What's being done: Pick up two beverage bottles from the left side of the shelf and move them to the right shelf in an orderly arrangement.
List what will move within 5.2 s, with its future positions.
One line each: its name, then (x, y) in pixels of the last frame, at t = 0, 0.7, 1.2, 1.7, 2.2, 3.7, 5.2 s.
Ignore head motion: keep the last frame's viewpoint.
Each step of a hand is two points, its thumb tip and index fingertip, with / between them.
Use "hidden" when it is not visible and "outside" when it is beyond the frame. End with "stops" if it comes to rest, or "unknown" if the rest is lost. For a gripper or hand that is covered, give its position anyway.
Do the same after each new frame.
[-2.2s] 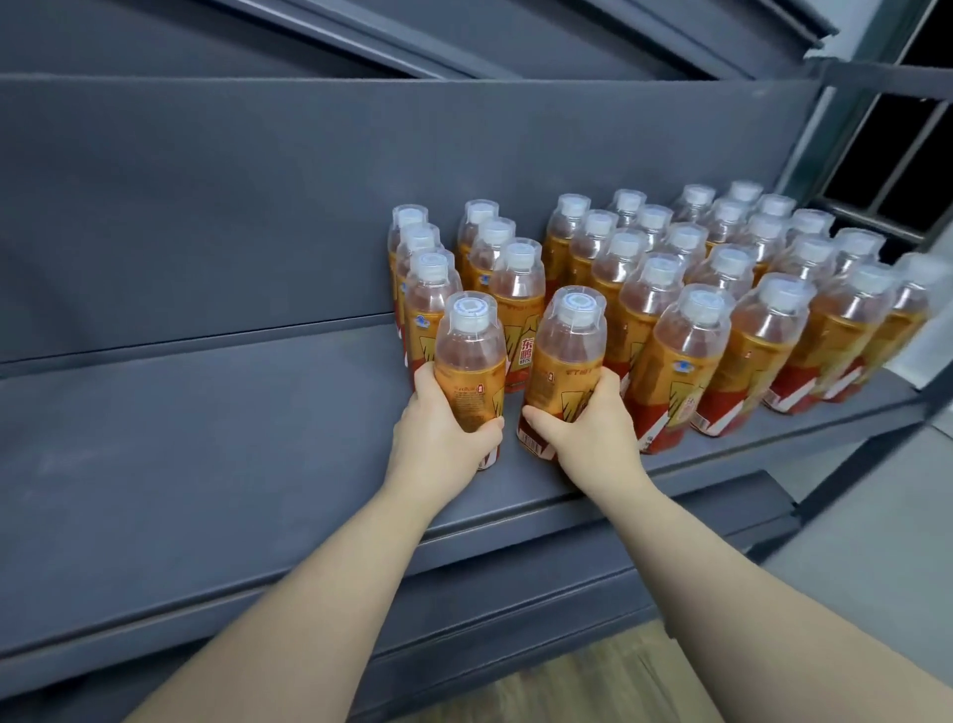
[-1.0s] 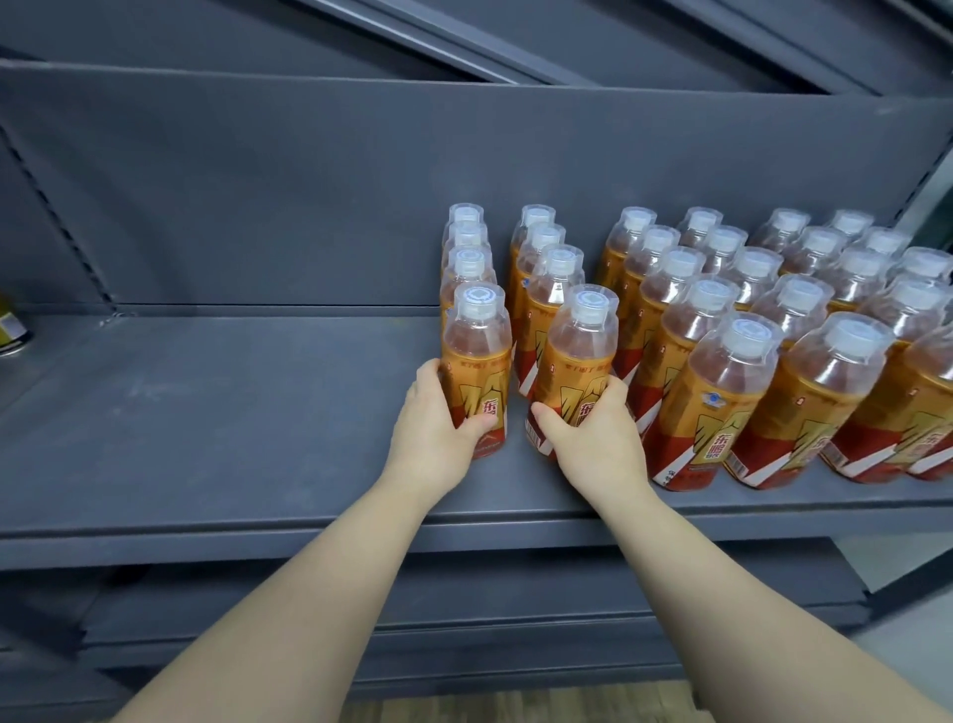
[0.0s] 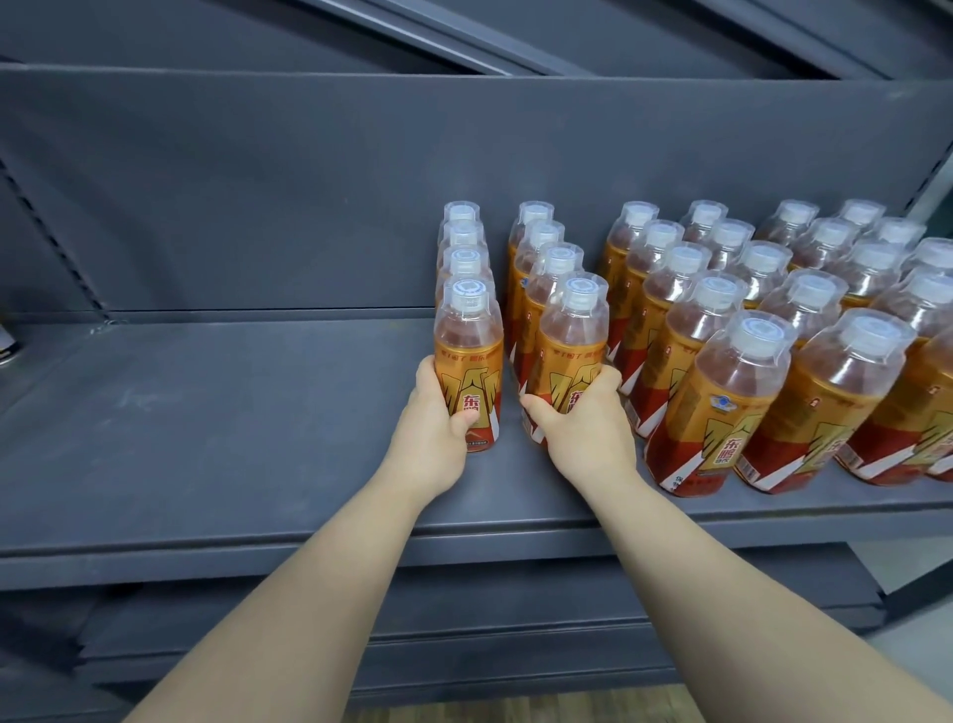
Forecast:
left hand: (473, 404)/(447, 353) (475, 408)/(437, 351) (462, 425)/(419, 376) (250, 530)/(205, 470) outside unknown
right hand: (529, 390)/(589, 368) (520, 392)/(588, 369) (541, 424)/(598, 400) (311, 533)/(346, 459) outside outside outside

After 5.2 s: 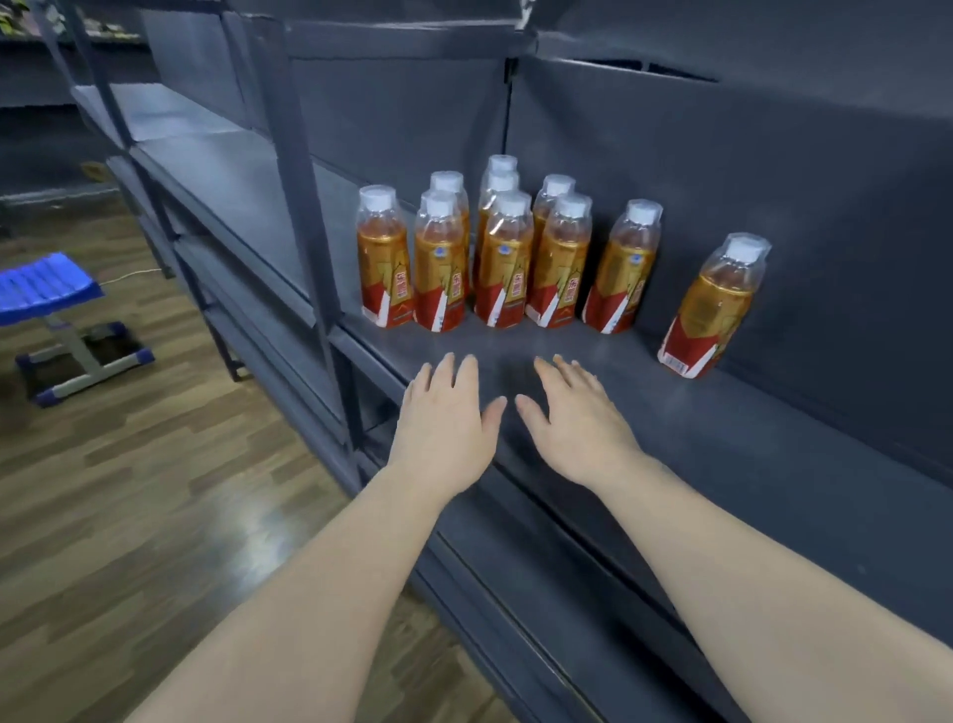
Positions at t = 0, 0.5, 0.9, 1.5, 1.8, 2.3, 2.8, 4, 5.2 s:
amber drink bottle with clear cap: (622, 268) (622, 268) (622, 268) (626, 265) (636, 268) (679, 291) (819, 365) hidden hidden
amber drink bottle with clear cap: (713, 307) (713, 307) (713, 307) (715, 305) (715, 303) (749, 323) (907, 440) hidden hidden
left hand: (498, 396)/(466, 355) (615, 347)/(596, 306) (634, 314)/(600, 270) (639, 296)/(599, 259) (647, 296)/(613, 265) (683, 325)/(658, 282) (818, 412)/(791, 352) unknown
right hand: (521, 392)/(540, 352) (668, 368)/(706, 343) (689, 341)/(764, 322) (674, 319)/(736, 312) (673, 317)/(729, 312) (705, 331)/(771, 332) (836, 436)/(940, 458) unknown

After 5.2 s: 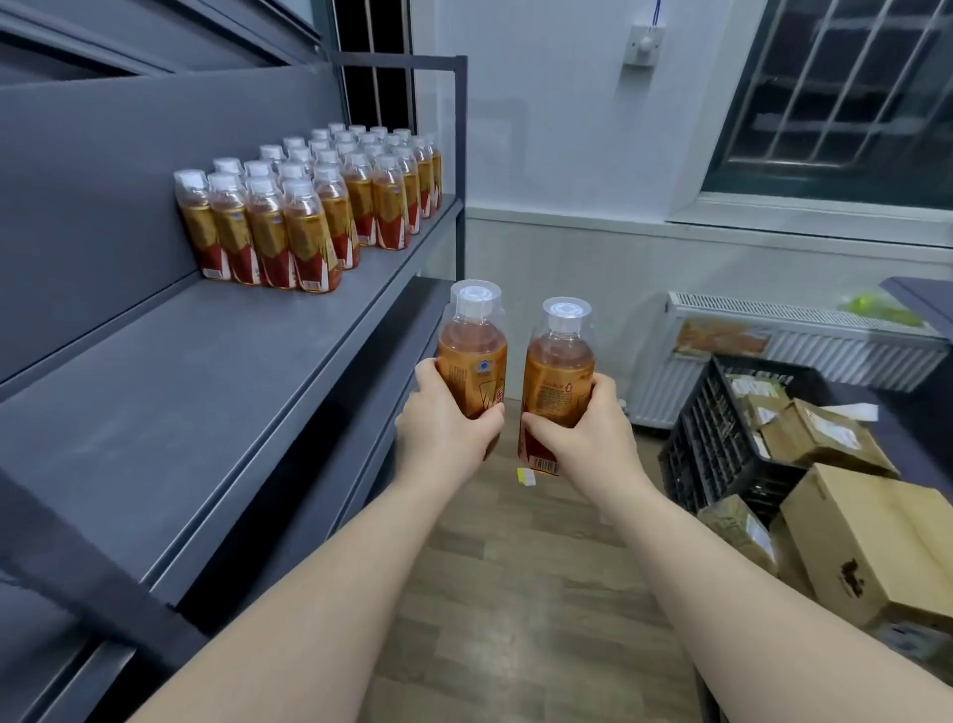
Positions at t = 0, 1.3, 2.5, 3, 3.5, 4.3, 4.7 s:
amber drink bottle with clear cap: (472, 368) (412, 243) (332, 255) stops
amber drink bottle with clear cap: (555, 386) (474, 233) (375, 217) (367, 223) stops
left hand: (502, 397)/(448, 365) (436, 249)/(396, 237) (370, 248)/(324, 243) (367, 255)/(325, 246) (368, 254)/(322, 246) (363, 260)/(321, 253) (370, 254)/(316, 249)
right hand: (522, 413)/(569, 377) (458, 253)/(479, 234) (371, 241)/(370, 216) (367, 253)/(368, 228) stops

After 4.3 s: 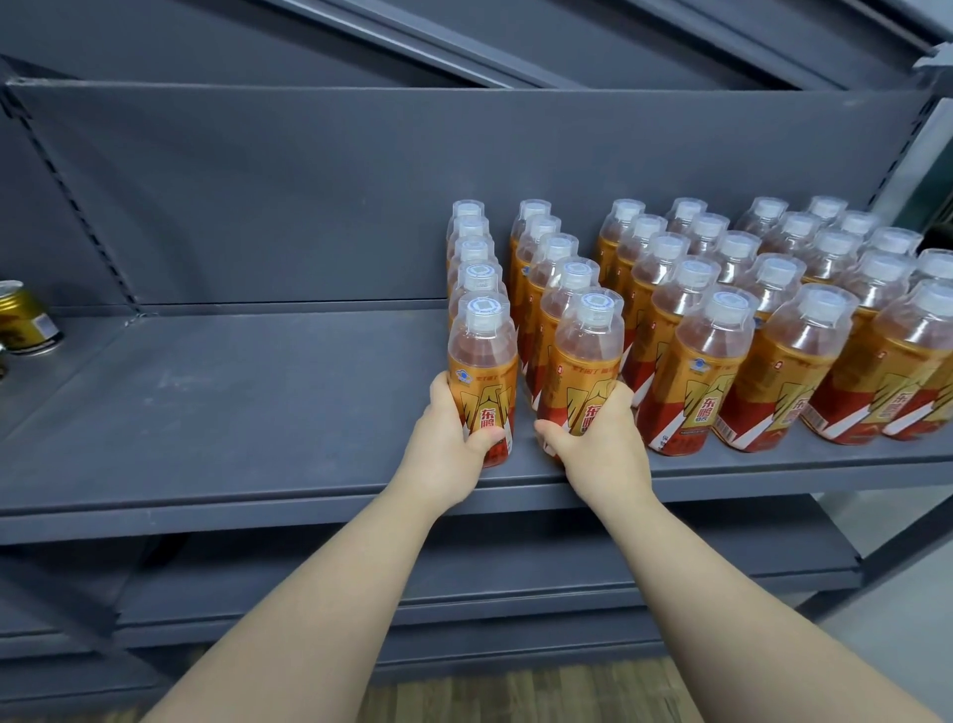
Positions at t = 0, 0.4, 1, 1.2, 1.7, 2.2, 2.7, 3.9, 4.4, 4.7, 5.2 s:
left hand: (499, 423)/(459, 372) (507, 426)/(451, 364) (441, 495)/(406, 429) (378, 531)/(346, 462) (140, 611)/(114, 536) outside outside outside outside outside outside
right hand: (537, 418)/(598, 384) (532, 420)/(600, 382) (527, 486)/(560, 453) (438, 527)/(478, 468) (196, 590)/(260, 499) outside outside outside outside outside outside

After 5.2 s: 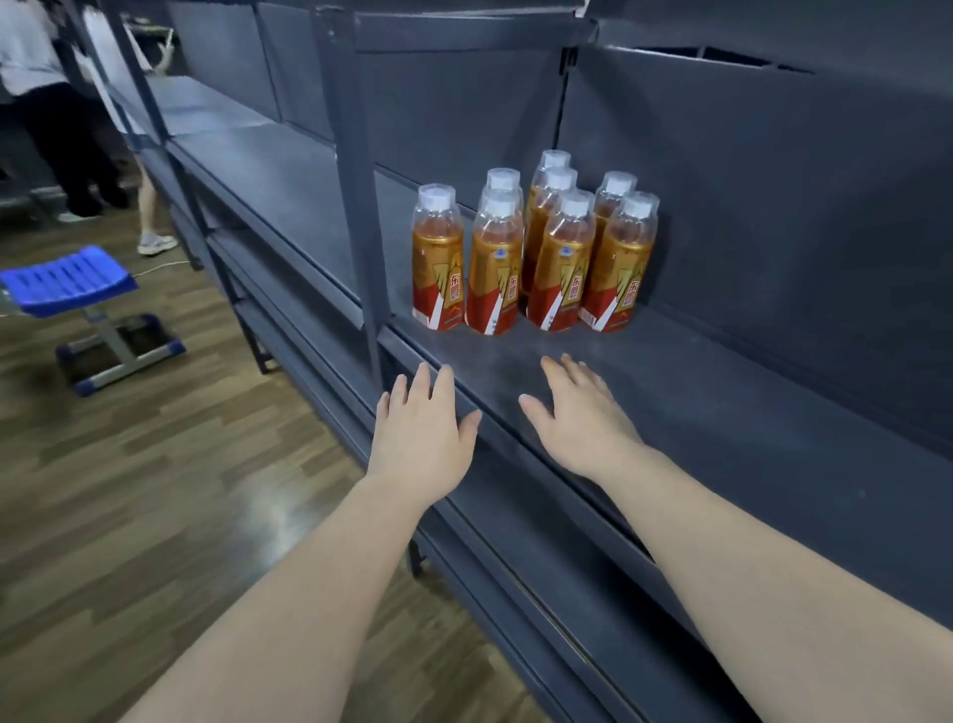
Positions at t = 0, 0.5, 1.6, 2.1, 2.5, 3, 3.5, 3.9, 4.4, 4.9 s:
amber drink bottle with clear cap: (436, 258) (436, 258) (438, 253) (480, 263) (586, 303) (900, 500) hidden hidden hidden hidden
amber drink bottle with clear cap: (494, 264) (494, 264) (495, 264) (532, 275) (648, 331) outside hidden hidden hidden hidden
left hand: (474, 404)/(443, 358) (467, 319)/(438, 281) (458, 275)/(422, 248) (497, 289)/(469, 251) (596, 341)/(573, 292) (914, 572)/(882, 464) unknown
right hand: (526, 390)/(548, 352) (492, 316)/(529, 276) (472, 288)/(511, 260) (505, 296)/(554, 265) (609, 347)/(677, 329) (943, 609)/outside unknown

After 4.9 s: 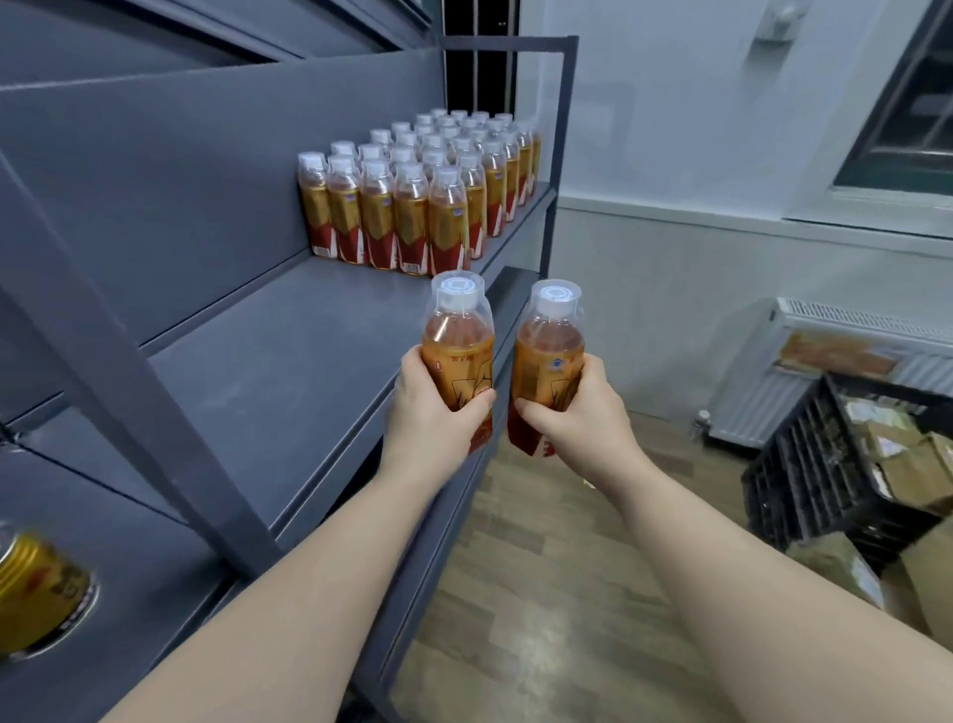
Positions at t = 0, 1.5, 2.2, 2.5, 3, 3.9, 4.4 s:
amber drink bottle with clear cap: (459, 359) (313, 232) (266, 226) (266, 230) (258, 230) (243, 230) (245, 228)
amber drink bottle with clear cap: (546, 368) (367, 211) (309, 206) (307, 208) (298, 211) (285, 211) (285, 211)
left hand: (491, 387)/(435, 347) (334, 260)/(281, 255) (285, 257)/(232, 252) (285, 267)/(234, 260) (275, 267)/(229, 260) (262, 273)/(216, 262) (268, 268)/(214, 264)
right hand: (516, 399)/(554, 360) (354, 252)/(367, 223) (294, 249)/(308, 225) (295, 253)/(308, 224) (292, 259)/(301, 233) (281, 264)/(293, 237) (283, 266)/(296, 243)

